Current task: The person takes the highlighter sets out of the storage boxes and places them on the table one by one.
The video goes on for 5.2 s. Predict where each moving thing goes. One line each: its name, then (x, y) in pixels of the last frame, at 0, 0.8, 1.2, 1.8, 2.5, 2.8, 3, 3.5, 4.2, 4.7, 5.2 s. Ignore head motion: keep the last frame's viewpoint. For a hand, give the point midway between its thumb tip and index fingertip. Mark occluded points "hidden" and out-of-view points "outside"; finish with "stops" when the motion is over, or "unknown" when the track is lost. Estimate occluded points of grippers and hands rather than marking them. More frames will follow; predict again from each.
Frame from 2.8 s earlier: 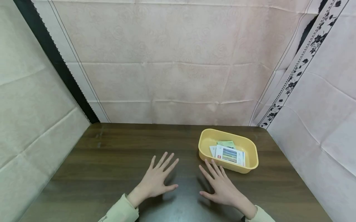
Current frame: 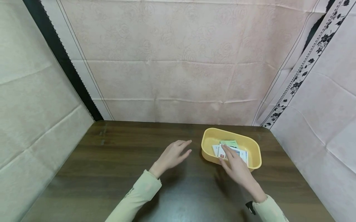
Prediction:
left hand: (190, 146) (195, 140) (198, 140) (202, 141) (203, 142) (203, 143) (203, 144) (205, 146) (207, 148) unknown
right hand: (219, 151) (222, 148) (224, 149) (230, 151) (232, 147) (232, 147) (232, 147) (231, 148) (228, 150) stops

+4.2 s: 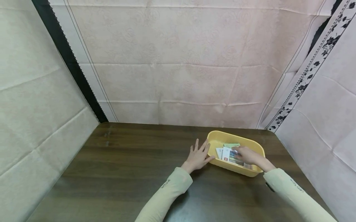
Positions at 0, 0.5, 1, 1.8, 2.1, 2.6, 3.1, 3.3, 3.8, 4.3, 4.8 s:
right hand: (231, 153) (232, 153) (232, 153) (233, 151) (234, 151) (236, 150) (238, 150) (240, 150) (242, 151) stops

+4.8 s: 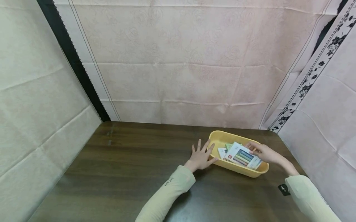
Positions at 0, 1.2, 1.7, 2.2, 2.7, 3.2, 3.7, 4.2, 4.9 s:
white box of pastel highlighters: (244, 157) (245, 150) (247, 150) (247, 155) (244, 162) (244, 169) (240, 179) (233, 186) (227, 190)
right hand: (246, 150) (250, 144) (253, 144) (252, 150) (249, 158) (248, 167) (246, 177) (239, 183) (233, 188)

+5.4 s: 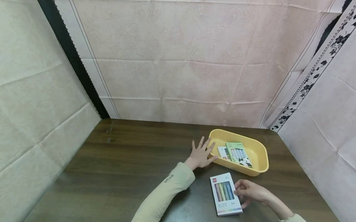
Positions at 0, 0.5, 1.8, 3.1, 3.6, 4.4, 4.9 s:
right hand: (232, 192) (233, 197) (231, 198) (231, 198) (232, 198) (233, 191) (228, 186)

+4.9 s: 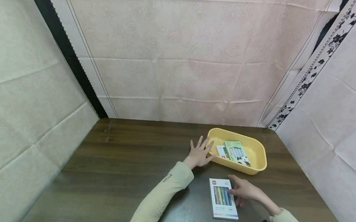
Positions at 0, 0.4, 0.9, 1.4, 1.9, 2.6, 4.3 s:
right hand: (227, 185) (227, 187) (228, 184) (231, 174) (234, 167) (238, 157) (243, 145)

